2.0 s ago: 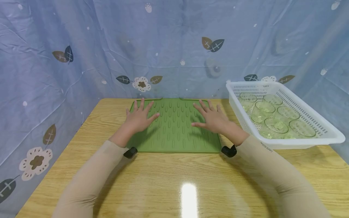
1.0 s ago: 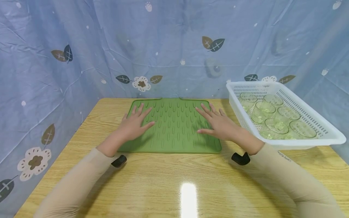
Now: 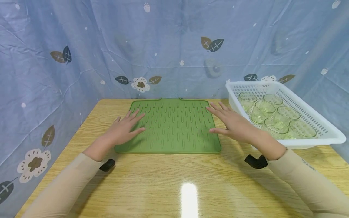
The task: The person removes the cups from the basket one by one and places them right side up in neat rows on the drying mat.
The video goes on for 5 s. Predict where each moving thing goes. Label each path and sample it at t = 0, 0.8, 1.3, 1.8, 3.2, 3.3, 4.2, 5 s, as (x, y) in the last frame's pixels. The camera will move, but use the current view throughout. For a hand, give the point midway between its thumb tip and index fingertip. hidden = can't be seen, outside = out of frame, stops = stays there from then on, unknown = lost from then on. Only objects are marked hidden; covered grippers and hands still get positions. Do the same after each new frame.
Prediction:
left hand: (145, 121) (139, 128) (136, 133) (131, 136) unknown
right hand: (209, 119) (226, 118) (239, 116) (258, 119) (270, 122) (269, 122) (265, 124) (267, 127)

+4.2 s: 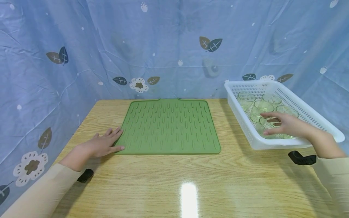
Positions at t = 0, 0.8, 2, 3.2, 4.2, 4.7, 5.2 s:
clear green glass cup: (270, 127) (267, 126) (269, 116) (269, 108) (250, 106) (233, 103) (216, 106)
right hand: (264, 124) (266, 126) (270, 112) (271, 103) (247, 99) (231, 96) (213, 101)

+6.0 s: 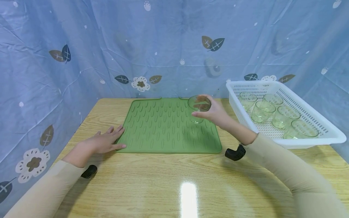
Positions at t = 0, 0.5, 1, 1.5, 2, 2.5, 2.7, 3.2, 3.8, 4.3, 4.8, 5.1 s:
clear green glass cup: (198, 109) (186, 110) (176, 113) (170, 114) (166, 112) (160, 111) (158, 111) (155, 112) stops
right hand: (195, 105) (183, 106) (173, 107) (166, 109) (162, 108) (157, 106) (156, 106) (152, 107) stops

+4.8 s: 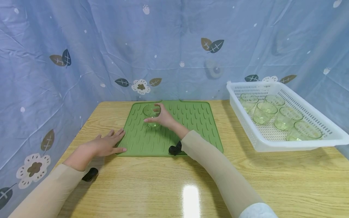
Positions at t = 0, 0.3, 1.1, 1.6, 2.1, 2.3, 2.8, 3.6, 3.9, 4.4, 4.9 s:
right hand: (150, 111) (151, 111) (150, 110) (150, 111) (153, 112) (155, 112) (161, 110) (171, 117) (178, 122) (194, 124) (213, 121)

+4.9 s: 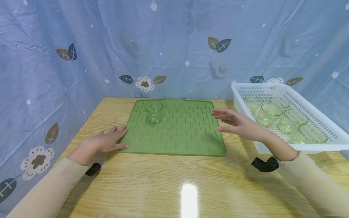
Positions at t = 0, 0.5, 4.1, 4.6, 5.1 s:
clear green glass cup: (309, 135) (309, 135) hidden (298, 132) (298, 130)
right hand: (216, 120) (240, 116) unknown

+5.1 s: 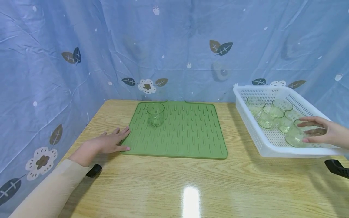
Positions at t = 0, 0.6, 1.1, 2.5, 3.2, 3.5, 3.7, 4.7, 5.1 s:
clear green glass cup: (301, 133) (302, 128) (309, 124) (274, 114) (260, 109) (255, 106) (251, 107) (230, 107) (221, 108)
right hand: (301, 129) (305, 123) (309, 118) (275, 110) (259, 104) (254, 101) (248, 102) (227, 103) (217, 103)

